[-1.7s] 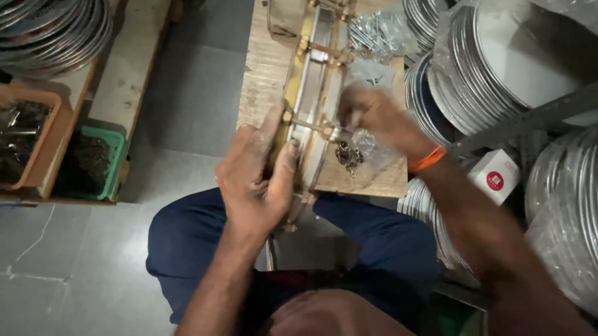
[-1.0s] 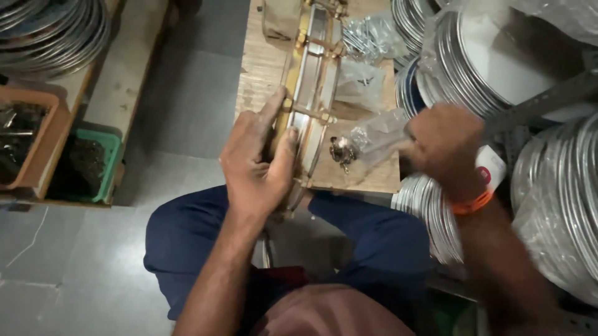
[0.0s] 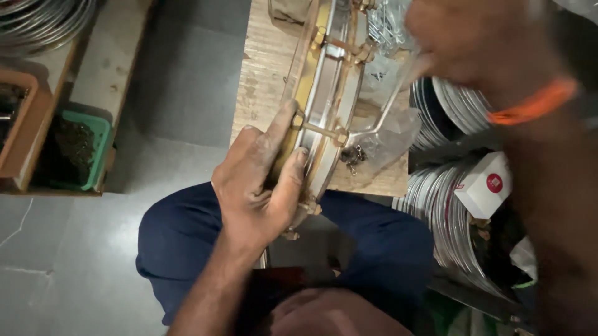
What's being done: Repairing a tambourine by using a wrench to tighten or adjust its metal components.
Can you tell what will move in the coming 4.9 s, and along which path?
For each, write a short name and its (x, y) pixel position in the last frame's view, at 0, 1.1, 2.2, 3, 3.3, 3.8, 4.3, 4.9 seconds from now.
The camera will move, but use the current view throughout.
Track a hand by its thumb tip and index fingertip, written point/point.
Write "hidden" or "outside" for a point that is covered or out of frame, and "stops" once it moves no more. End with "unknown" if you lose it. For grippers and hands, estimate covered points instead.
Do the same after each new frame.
brass-rimmed tambourine: (322, 107) (325, 113) (323, 136) (322, 126) (323, 139) (325, 137) (321, 133) (314, 135)
long offset ring wrench: hidden (350, 163) (454, 119) (356, 146) (344, 208) (439, 167) (441, 167) (357, 145)
left hand: (297, 152)/(285, 103) (295, 195)/(283, 167) (292, 175)/(276, 129) (295, 173)/(278, 128) (292, 184)/(275, 140) (303, 187)/(289, 142) (297, 184)/(282, 139) (277, 194)/(263, 150)

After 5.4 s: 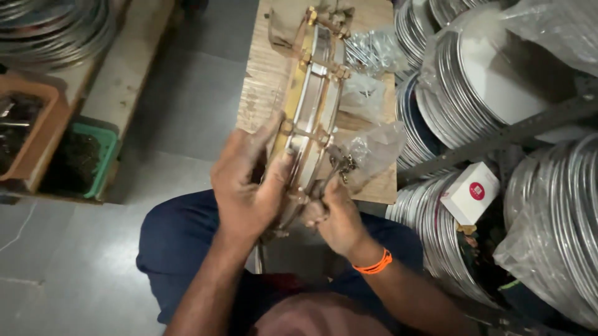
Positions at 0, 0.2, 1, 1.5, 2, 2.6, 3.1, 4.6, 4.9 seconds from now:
brass-rimmed tambourine: (308, 119) (312, 130) (331, 135) (329, 136) (328, 137) (328, 138) (332, 145) (324, 166) (325, 160)
long offset ring wrench: (327, 182) (341, 178) (342, 185) (343, 189) (345, 188) (344, 189) (348, 190) (401, 192) (431, 148)
open-ended spanner: hidden (221, 184) (304, 125) (317, 111) (309, 80) (326, 80) (350, 85) (319, 97) (322, 90)
left hand: (275, 152)/(267, 116) (183, 132)/(219, 125) (279, 67)/(318, 69) (308, 63)/(330, 58) (286, 20)/(310, 85) (318, 24)/(322, 76) (366, 23)/(363, 73) (334, 93)/(334, 97) (337, 90)/(334, 101)
right hand: (338, 178)/(312, 190) (354, 175)/(338, 205) (355, 177)/(336, 198) (353, 179)/(336, 213) (355, 181)/(336, 215) (355, 183)/(335, 217) (359, 186)/(337, 220) (392, 176)/(410, 187) (434, 121)/(444, 124)

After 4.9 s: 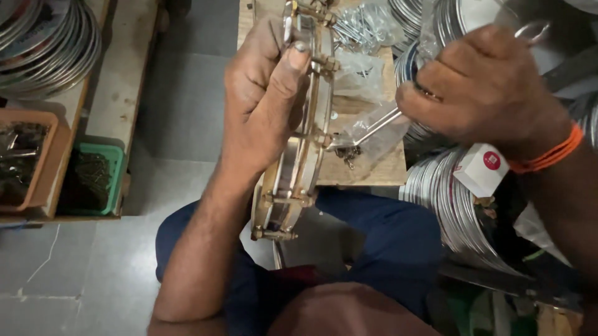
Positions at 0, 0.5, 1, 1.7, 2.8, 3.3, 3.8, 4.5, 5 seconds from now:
brass-rimmed tambourine: (301, 129) (297, 110) (296, 111) (296, 124) (274, 93) (289, 133) (296, 131) (298, 131) (315, 143)
long offset ring wrench: (411, 105) (392, 66) (328, 194) (409, 109) (321, 169) (316, 171) (341, 132) (349, 134) (353, 138)
open-ended spanner: (286, 61) (285, 50) (284, 50) (277, 53) (239, 31) (255, 33) (171, 5) (219, 108) (274, 101)
left hand: (298, 57)/(302, 71) (295, 50)/(302, 70) (294, 47)/(297, 68) (291, 47)/(296, 65) (249, 33)/(265, 47) (270, 30)/(270, 52) outside/(189, 6) (131, 67)/(214, 106) (253, 72)/(280, 97)
right hand: (409, 78)/(420, 80) (385, 54)/(422, 28) (337, 189)/(326, 230) (392, 116)/(441, 105) (319, 163)/(311, 156) (324, 172)/(312, 202) (350, 131)/(344, 165) (357, 131)/(352, 173) (360, 134)/(354, 175)

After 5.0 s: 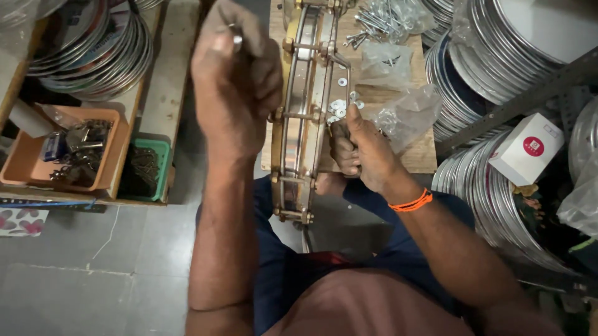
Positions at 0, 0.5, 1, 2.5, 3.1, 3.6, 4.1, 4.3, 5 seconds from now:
brass-rimmed tambourine: (303, 110) (303, 110) (303, 110) (306, 123) (304, 98) (306, 109) (302, 114) (315, 118) (309, 103)
long offset ring wrench: (349, 110) (341, 108) (415, 96) (420, 76) (368, 110) (330, 194) (406, 158) (424, 134) (384, 102)
open-ended spanner: (247, 63) (269, 70) (263, 61) (283, 83) (253, 71) (260, 71) (265, 73) (288, 79) (287, 82)
left hand: (220, 35)/(256, 62) (288, 58)/(284, 74) (274, 56)/(279, 90) (292, 87)/(309, 112) (264, 68)/(287, 94) (270, 65)/(281, 98) (276, 66)/(288, 101) (302, 73)/(311, 103) (300, 76)/(321, 84)
right hand: (355, 106)/(353, 148) (351, 107)/(343, 145) (428, 84)/(407, 127) (424, 87)/(450, 39) (369, 104)/(371, 98) (335, 194)/(330, 231) (393, 158)/(402, 155) (417, 110)/(432, 113) (382, 111)/(393, 96)

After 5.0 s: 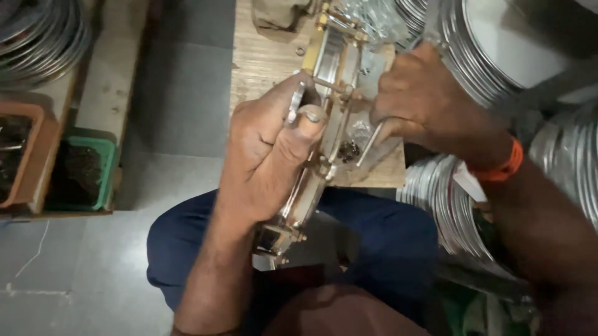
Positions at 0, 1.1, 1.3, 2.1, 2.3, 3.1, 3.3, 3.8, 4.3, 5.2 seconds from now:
brass-rimmed tambourine: (320, 140) (316, 148) (325, 159) (318, 146) (306, 137) (296, 142) (297, 138) (296, 136) (286, 136) (275, 130)
long offset ring wrench: (381, 126) (332, 190) (338, 195) (343, 150) (335, 124) (421, 136) (407, 118) (385, 89) (320, 180) (402, 100)
open-ended spanner: (293, 114) (276, 98) (320, 111) (208, 175) (243, 200) (241, 179) (245, 178) (243, 191) (227, 196) (221, 176)
left hand: (318, 114)/(328, 114) (299, 96)/(291, 134) (339, 115)/(328, 137) (228, 161)/(239, 162) (279, 197)/(261, 158) (269, 173)/(252, 129) (270, 174)/(254, 129) (271, 181)/(255, 139) (259, 179)/(240, 139) (252, 166)/(226, 121)
right hand: (382, 137)/(387, 119) (338, 194)/(327, 217) (351, 199)/(338, 216) (320, 169)/(315, 175) (315, 133)/(315, 150) (405, 127)/(396, 124) (399, 95)/(394, 92) (376, 119)/(402, 74) (329, 184)/(324, 200) (407, 81)/(396, 67)

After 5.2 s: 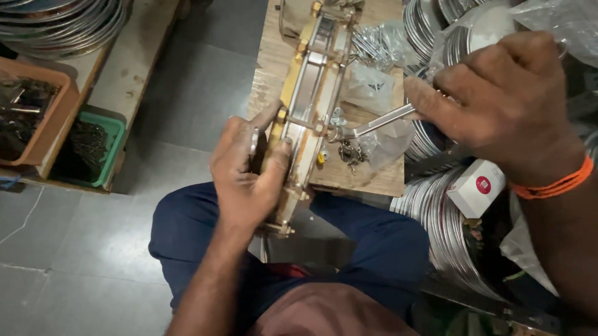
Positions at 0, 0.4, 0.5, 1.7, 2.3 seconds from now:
brass-rimmed tambourine: (306, 117) (310, 120) (316, 123) (326, 133) (321, 132)
long offset ring wrench: (416, 106) (420, 101) (428, 112) (332, 198) (443, 145)
open-ended spanner: (254, 147) (264, 155) (275, 158) (281, 161) (275, 160)
left hand: (281, 145)/(268, 102) (285, 153)/(275, 111) (291, 156)/(284, 113) (297, 161)/(299, 117) (297, 158)/(295, 115)
right hand: (422, 91)/(415, 79) (428, 87)/(425, 70) (426, 93)/(437, 75) (341, 197)/(314, 210) (425, 153)/(466, 147)

